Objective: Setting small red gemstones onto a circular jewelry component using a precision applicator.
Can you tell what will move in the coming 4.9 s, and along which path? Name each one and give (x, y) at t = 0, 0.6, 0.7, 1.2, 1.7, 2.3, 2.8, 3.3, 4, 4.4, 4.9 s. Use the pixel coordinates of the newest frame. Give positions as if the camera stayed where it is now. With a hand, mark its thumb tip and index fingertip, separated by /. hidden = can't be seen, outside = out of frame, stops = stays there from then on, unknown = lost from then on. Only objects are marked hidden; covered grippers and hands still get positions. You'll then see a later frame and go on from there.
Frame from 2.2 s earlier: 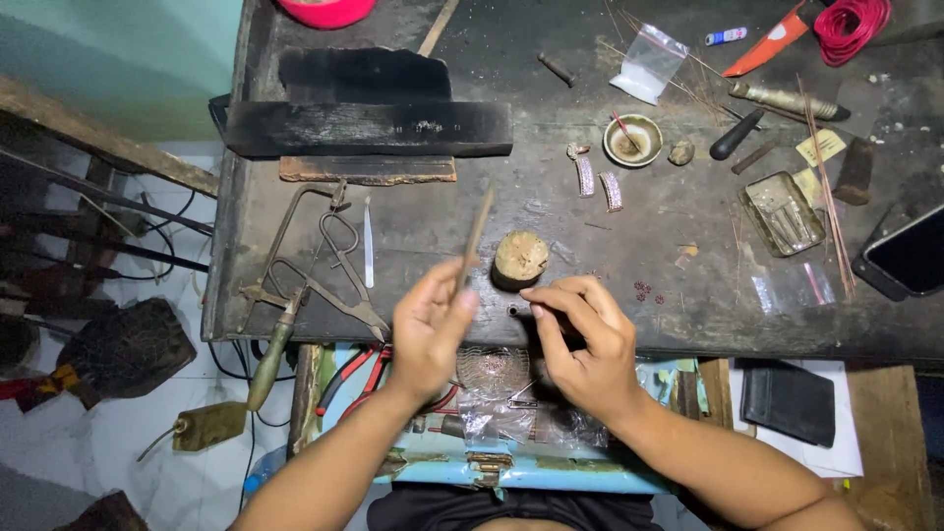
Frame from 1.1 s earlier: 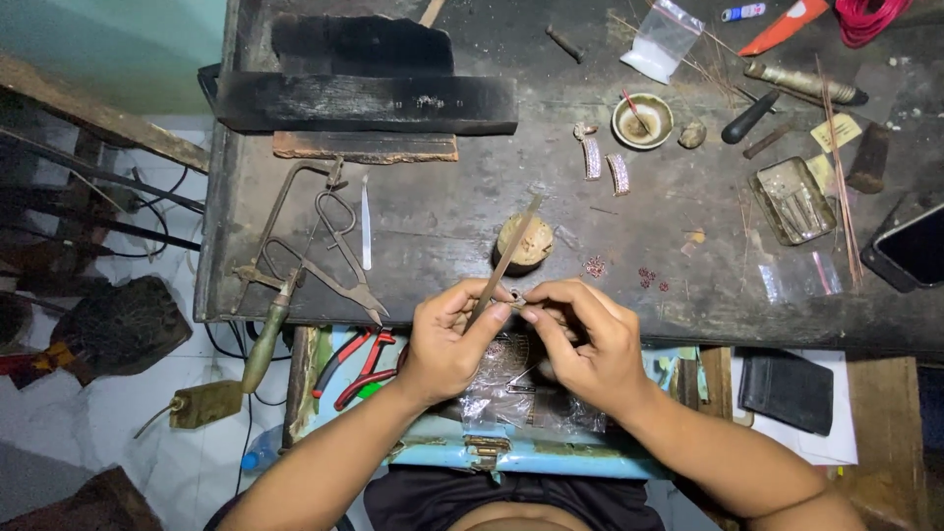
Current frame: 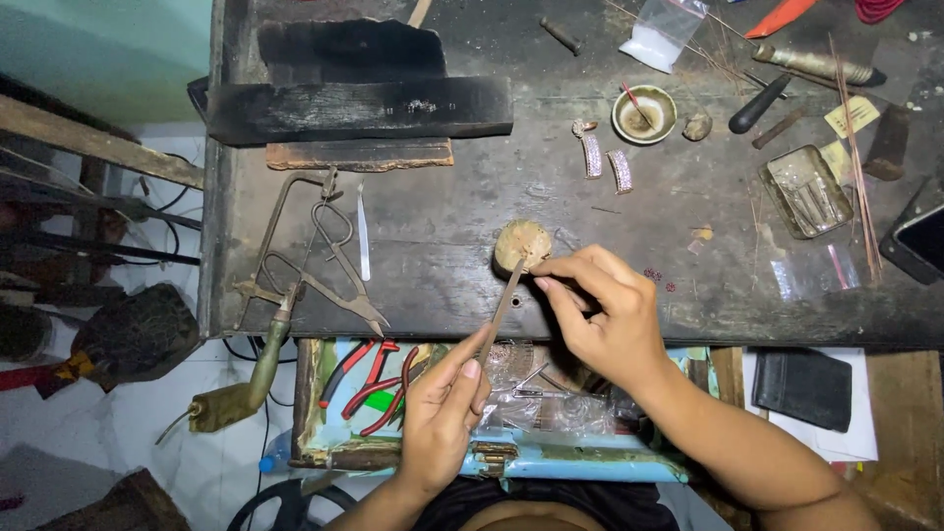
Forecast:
slim flat metal file: (500, 314) (509, 291) (514, 279) (515, 277) (513, 278) (522, 259) (502, 273) (508, 275) (528, 261) (502, 295) (444, 312)
tiny metal jewelry piece: (529, 271) (529, 274) (529, 273) (530, 273) (529, 274) (529, 273) (529, 273) (531, 274) (535, 271) (518, 325) (536, 339)
left hand: (475, 368)/(486, 325) (491, 346)/(497, 311) (495, 331)/(504, 294) (493, 324)/(510, 281) (494, 326)/(509, 283) (500, 309)/(517, 267) (486, 325)/(490, 283) (485, 333)/(494, 302) (501, 319)/(518, 287) (504, 333)/(494, 296) (471, 346)/(479, 351)
right hand: (542, 277)/(536, 271) (549, 277)/(535, 275) (550, 276)/(536, 274) (545, 275)/(534, 275) (544, 272)/(535, 275) (544, 273)/(533, 273) (543, 275)/(538, 273) (540, 280)/(548, 281) (546, 275)/(543, 283) (530, 320)/(525, 324) (549, 339)/(547, 343)

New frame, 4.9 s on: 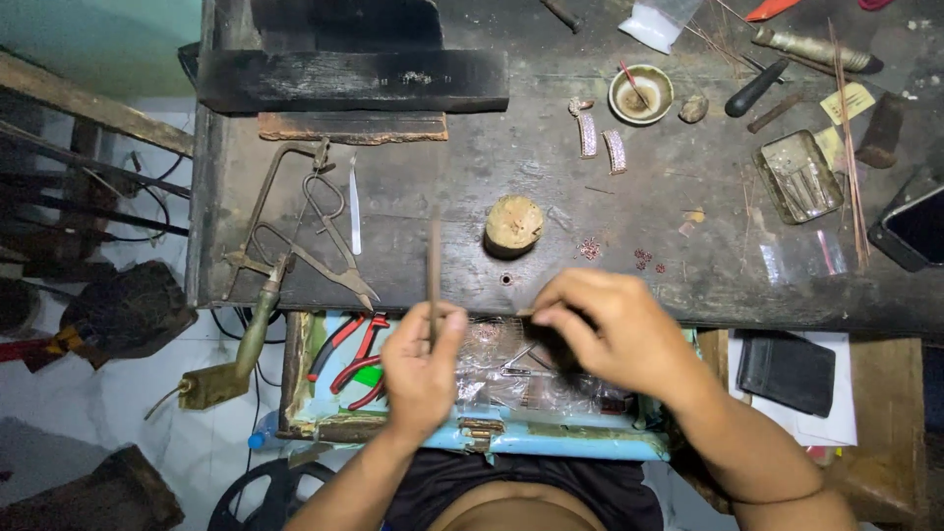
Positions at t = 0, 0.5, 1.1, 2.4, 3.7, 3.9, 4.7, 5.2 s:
slim flat metal file: (434, 285) (475, 328) (366, 155) (402, 184) (424, 199) (419, 197) stops
tiny metal jewelry piece: (525, 313) (621, 193) (585, 257) (576, 260) (530, 270) stops
left hand: (460, 319)/(468, 324) (475, 360)/(482, 329) (376, 219)/(402, 189) (402, 218)/(424, 196) (418, 231)/(449, 212) (415, 231)/(446, 212) stops
right hand: (537, 313)/(536, 317) (636, 202)/(634, 200) (594, 268)/(588, 260) (589, 268)/(577, 259) (532, 270)/(534, 272) stops

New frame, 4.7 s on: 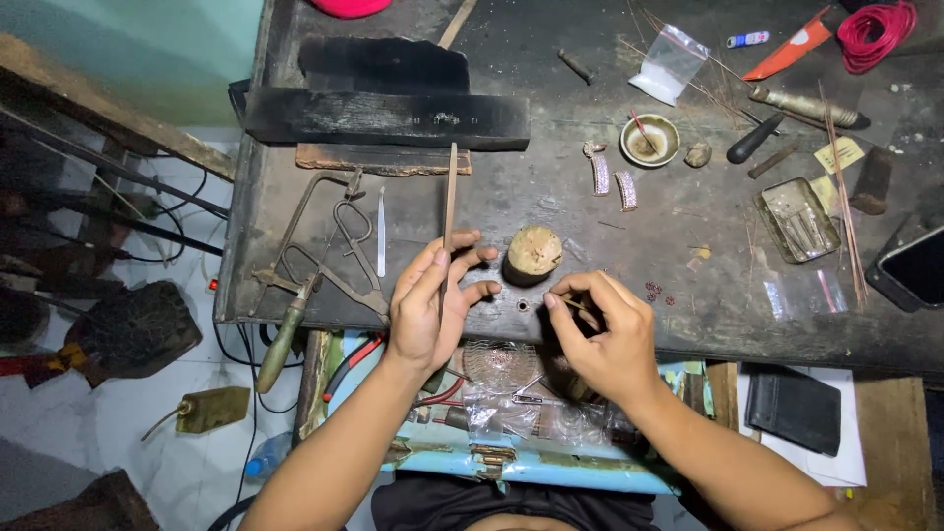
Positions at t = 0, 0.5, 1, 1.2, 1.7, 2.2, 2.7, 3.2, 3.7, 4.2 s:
slim flat metal file: (450, 226) (444, 223) (444, 226) (443, 228) (441, 235) (450, 227) (514, 285) (513, 282) (517, 291) (500, 265)
tiny metal jewelry piece: (550, 294) (549, 293) (550, 294) (549, 293) (550, 294) (549, 295) (529, 311) (529, 308) (529, 316) (538, 294)
left hand: (443, 252)/(470, 235) (441, 251)/(468, 233) (440, 248)/(467, 232) (440, 247)/(466, 237) (441, 248)/(461, 250) (454, 258)/(472, 259) (527, 315)/(530, 305) (523, 307)/(527, 304) (521, 310)/(527, 312) (501, 296)/(514, 274)
right hand: (554, 295)/(557, 297) (553, 294)/(556, 296) (553, 294)/(556, 296) (552, 294)/(555, 296) (552, 296)/(555, 298) (553, 292)/(555, 296) (539, 312)/(538, 314) (539, 313)/(538, 309) (544, 316)/(545, 316) (550, 296)/(546, 296)

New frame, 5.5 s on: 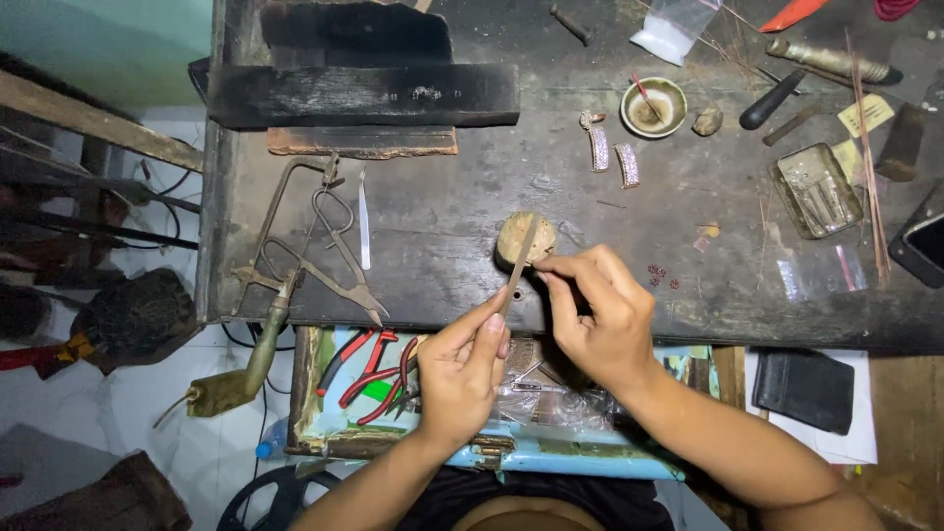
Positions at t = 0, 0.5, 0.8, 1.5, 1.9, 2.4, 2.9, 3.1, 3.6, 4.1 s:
slim flat metal file: (516, 271) (518, 271) (519, 269) (518, 270) (525, 254) (513, 266) (517, 272) (521, 259) (504, 273) (512, 283)
left hand: (499, 326)/(505, 290) (501, 323)/(510, 290) (505, 308)/(514, 277) (502, 315)/(511, 284) (504, 305)/(514, 274) (496, 311)/(504, 277) (500, 319)/(510, 287) (499, 311)/(509, 279) (485, 339)/(489, 309) (489, 326)/(498, 300)

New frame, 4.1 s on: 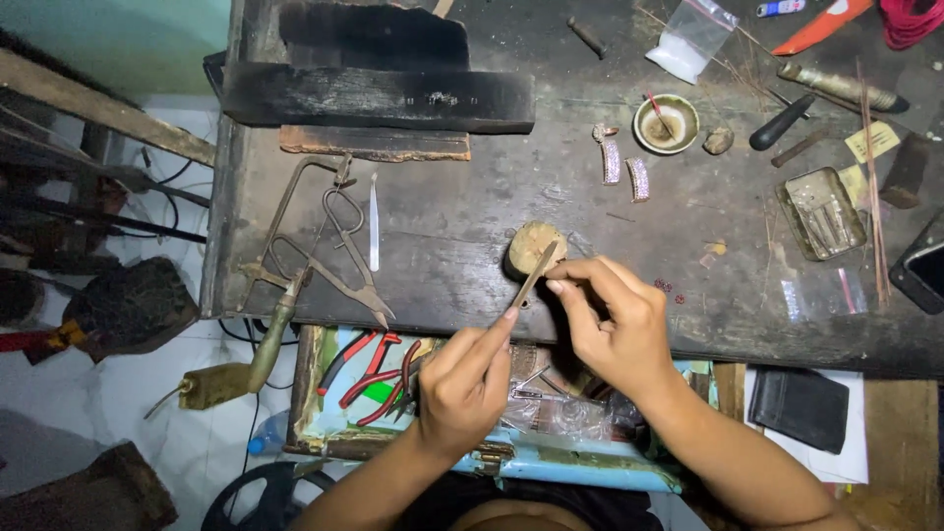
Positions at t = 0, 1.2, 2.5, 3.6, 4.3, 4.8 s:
slim flat metal file: (524, 292) (470, 312) (462, 309) (489, 238) (486, 252) (492, 245)
tiny metal jewelry piece: (544, 276) (498, 365) (624, 283) (532, 311) stops
left hand: (498, 334)/(509, 309) (481, 365)/(488, 355) (491, 364)/(496, 349) (524, 313)/(530, 304) (521, 309)/(527, 307) (517, 309)/(525, 306)
right hand: (559, 280)/(554, 279) (514, 371)/(503, 362) (637, 294)/(631, 282) (544, 317)/(535, 313) stops

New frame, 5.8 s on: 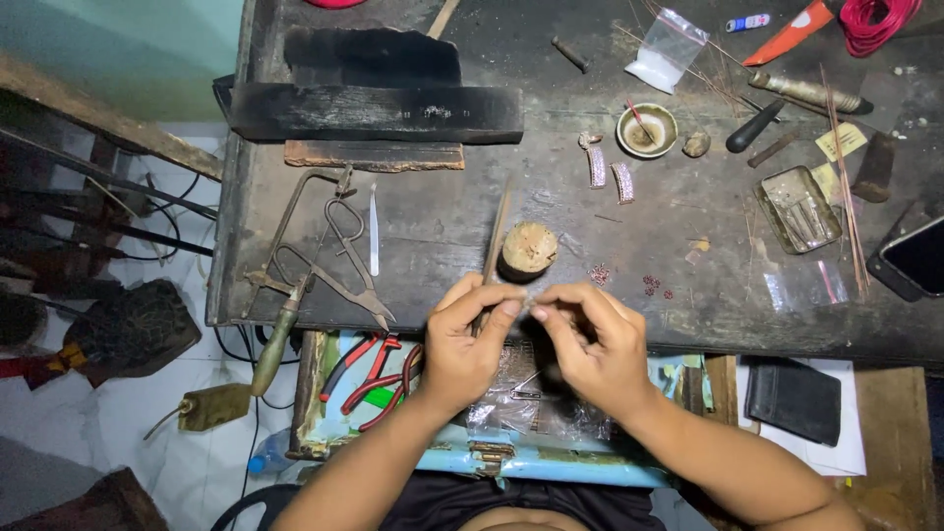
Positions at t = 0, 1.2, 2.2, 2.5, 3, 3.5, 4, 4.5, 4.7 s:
slim flat metal file: (496, 243) (509, 302) (521, 274) (514, 271) (514, 274) (518, 272) (511, 276) (507, 288) (521, 273)
tiny metal jewelry piece: (528, 302) (532, 271) stops
left hand: (514, 302)/(524, 299) (486, 360)/(492, 325) (501, 321)/(514, 291) (491, 320)/(505, 290) (491, 330)/(499, 298) (490, 320)/(506, 293) (486, 323)/(502, 295) (485, 341)/(491, 309) (494, 322)/(513, 297)
right hand: (541, 303)/(540, 302) (550, 277)/(538, 268) (548, 272)/(535, 272) (548, 271)/(545, 272) (547, 277)/(550, 278) (550, 272)/(549, 272) (552, 274)/(551, 278) (546, 276)/(552, 286) (547, 274)/(549, 278)

